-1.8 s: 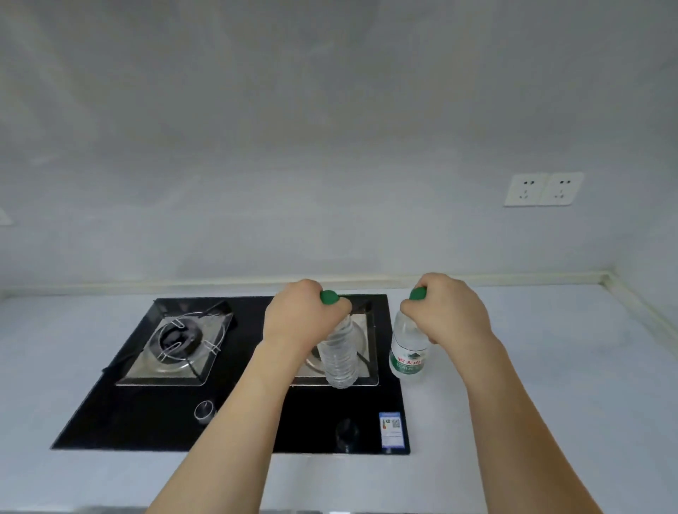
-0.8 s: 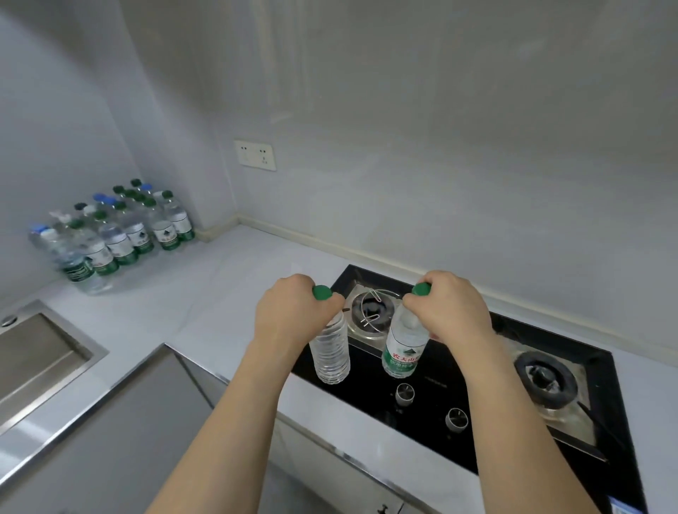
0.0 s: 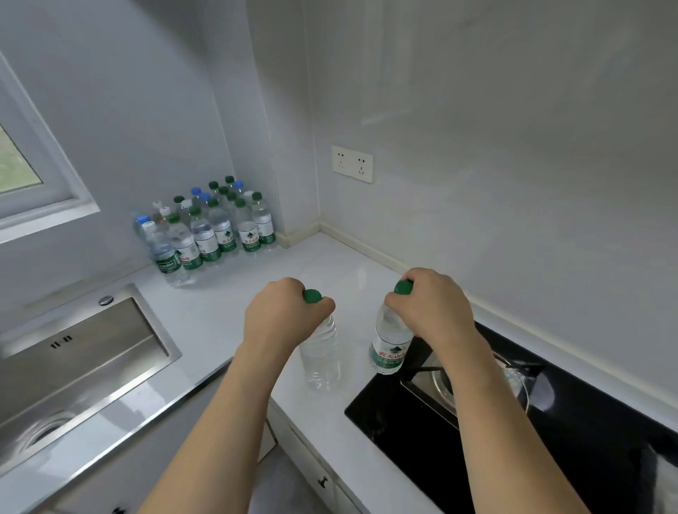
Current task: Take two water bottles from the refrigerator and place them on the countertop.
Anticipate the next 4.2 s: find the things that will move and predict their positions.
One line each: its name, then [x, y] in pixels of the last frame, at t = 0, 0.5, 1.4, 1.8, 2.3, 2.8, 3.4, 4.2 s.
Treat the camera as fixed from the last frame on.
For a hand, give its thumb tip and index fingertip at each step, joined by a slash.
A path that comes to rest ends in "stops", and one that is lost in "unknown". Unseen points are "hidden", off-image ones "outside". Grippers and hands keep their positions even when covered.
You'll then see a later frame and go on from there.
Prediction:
green-capped clear bottle without label: [319, 343] [279, 299] [153, 290] [144, 278] [168, 243] [179, 230] [198, 224] [205, 229]
green-capped bottle with green and white label: [394, 332] [342, 288] [232, 282] [214, 268] [223, 238] [224, 234] stops
left hand: [320, 301]/[293, 306] [280, 268]/[257, 272] [168, 263]/[144, 268] [155, 253]/[133, 259] [172, 227]/[156, 233] [184, 220]/[167, 223] [205, 217]/[190, 218] [212, 221]/[204, 220]
right hand: [393, 295]/[403, 294] [338, 257]/[346, 257] [224, 251]/[231, 252] [207, 239]/[214, 240] [216, 215]/[223, 216] [218, 213]/[220, 213] [216, 210]/[220, 210] [215, 215]/[221, 210]

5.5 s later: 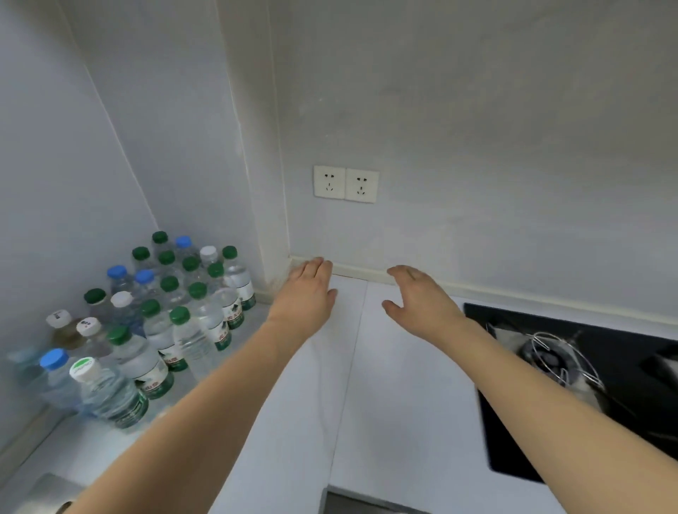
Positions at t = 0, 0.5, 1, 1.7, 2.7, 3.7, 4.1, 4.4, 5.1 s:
left hand: [334, 284]/[326, 255] [517, 283]/[511, 251] outside outside outside unknown
right hand: [384, 299]/[390, 267] [585, 324]/[596, 288] outside outside unknown

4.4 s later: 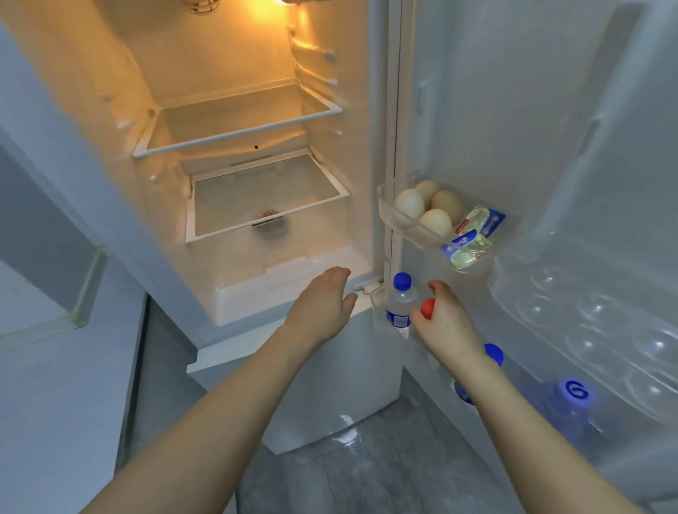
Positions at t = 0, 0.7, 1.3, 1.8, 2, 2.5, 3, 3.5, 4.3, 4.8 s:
small blue-capped bottle with blue label: [400, 303] [405, 306] [332, 266] [110, 392] outside outside hidden hidden hidden hidden
red-capped clear bottle: [427, 320] [439, 328] [400, 282] [208, 340] [108, 422] outside hidden hidden hidden hidden
left hand: [352, 289]/[346, 267] [410, 289]/[402, 282] [319, 256]/[310, 248] [66, 383]/[55, 376] outside outside unknown
right hand: [421, 310]/[431, 280] [427, 310]/[436, 304] [385, 278]/[394, 258] [163, 350]/[168, 326] [39, 436]/[35, 418] outside unknown

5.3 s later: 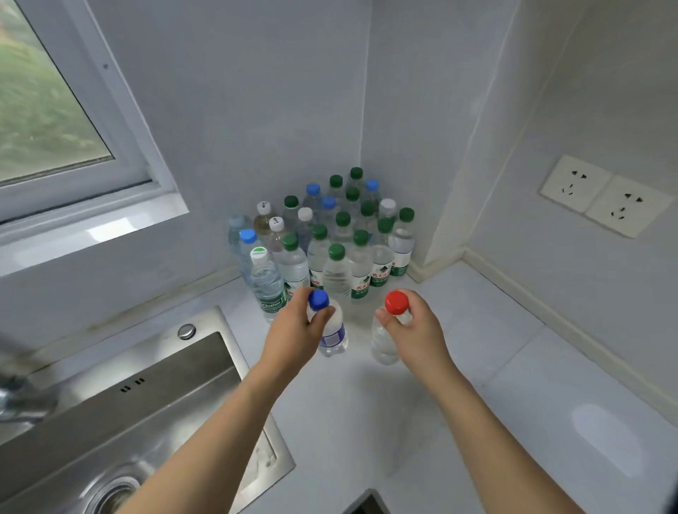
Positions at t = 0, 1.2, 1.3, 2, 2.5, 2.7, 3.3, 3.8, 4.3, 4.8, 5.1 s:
small blue-capped bottle with blue label: [328, 324] [287, 318] [287, 317] [287, 319] [285, 320] [285, 320] [285, 320] [285, 320] hidden hidden hidden
red-capped clear bottle: [390, 329] [309, 302] [309, 302] [309, 303] [313, 305] [313, 305] [313, 305] [313, 305] hidden hidden hidden
left hand: [328, 305]/[321, 299] [288, 305]/[281, 302] [288, 304]/[282, 301] [289, 309]/[280, 300] [300, 311]/[287, 291] [326, 317]/[314, 288] [444, 351]/[438, 312] [582, 452]/[589, 409] outside unknown
right hand: [377, 308]/[384, 301] [295, 292]/[301, 280] [296, 293]/[302, 279] [298, 294]/[307, 269] [338, 319]/[342, 302] [363, 330]/[370, 308] [487, 396]/[505, 365] outside outside unknown

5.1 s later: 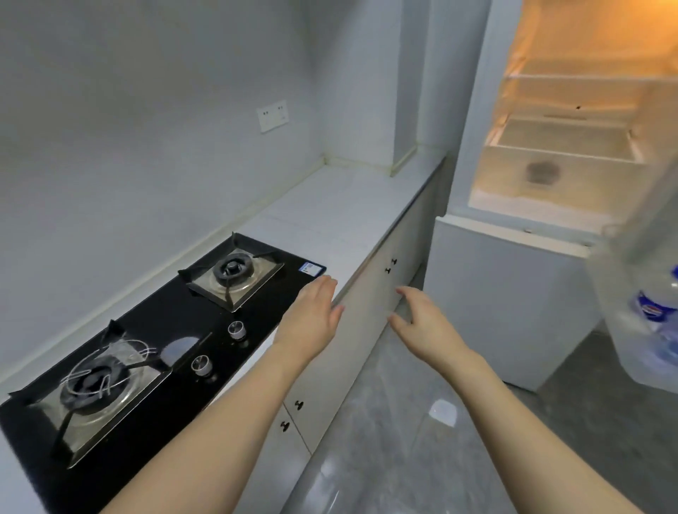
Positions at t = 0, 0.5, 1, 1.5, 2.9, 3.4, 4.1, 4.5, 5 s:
small blue-capped bottle with blue and red label: [659, 299] [659, 299] [659, 299] [659, 299] [589, 213] [459, 229] [253, 323] [15, 497] outside
purple-tinted bottle with lavender cap: [670, 341] [670, 341] [670, 341] [670, 341] [671, 248] [513, 223] [305, 283] [102, 403] outside
left hand: [341, 303]/[332, 276] [453, 232]/[451, 210] [513, 199]/[514, 183] [621, 230]/[629, 217] [588, 196]/[589, 188] [463, 212]/[461, 207] [244, 305]/[226, 298] outside outside
right hand: [390, 312]/[398, 284] [501, 242]/[513, 220] [566, 210]/[583, 193] outside [672, 210]/outside [519, 192]/[523, 191] [289, 257]/[293, 252] [23, 398]/[32, 383] outside

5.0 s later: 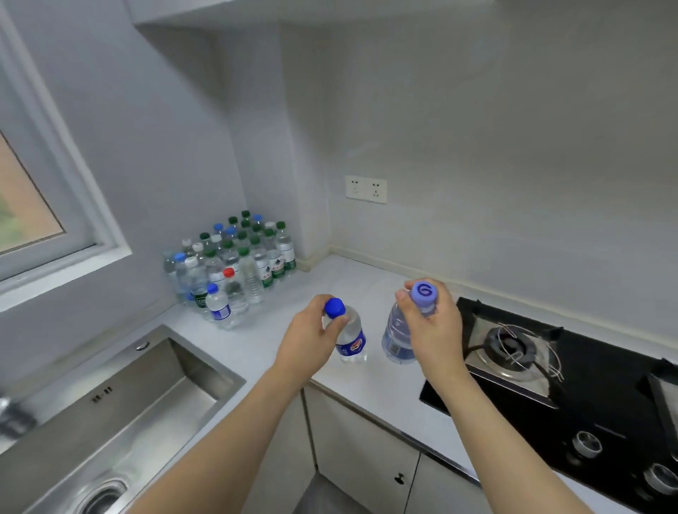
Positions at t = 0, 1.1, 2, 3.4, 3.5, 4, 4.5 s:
small blue-capped bottle with blue and red label: [346, 332] [330, 271] [266, 265] [265, 261] [267, 261] [273, 259] [280, 257]
purple-tinted bottle with lavender cap: [407, 324] [368, 267] [293, 261] [277, 263] stops
left hand: [343, 312]/[335, 301] [324, 263]/[314, 260] [268, 266]/[262, 266] [269, 270]/[264, 269] [270, 271]/[264, 269] [284, 261]/[278, 255] [357, 245]/[353, 238]
right hand: [398, 292]/[407, 285] [360, 245]/[365, 241] [282, 246]/[287, 244] [267, 251]/[272, 248] [270, 249]/[275, 245] [301, 245]/[306, 236] [387, 244]/[393, 234]

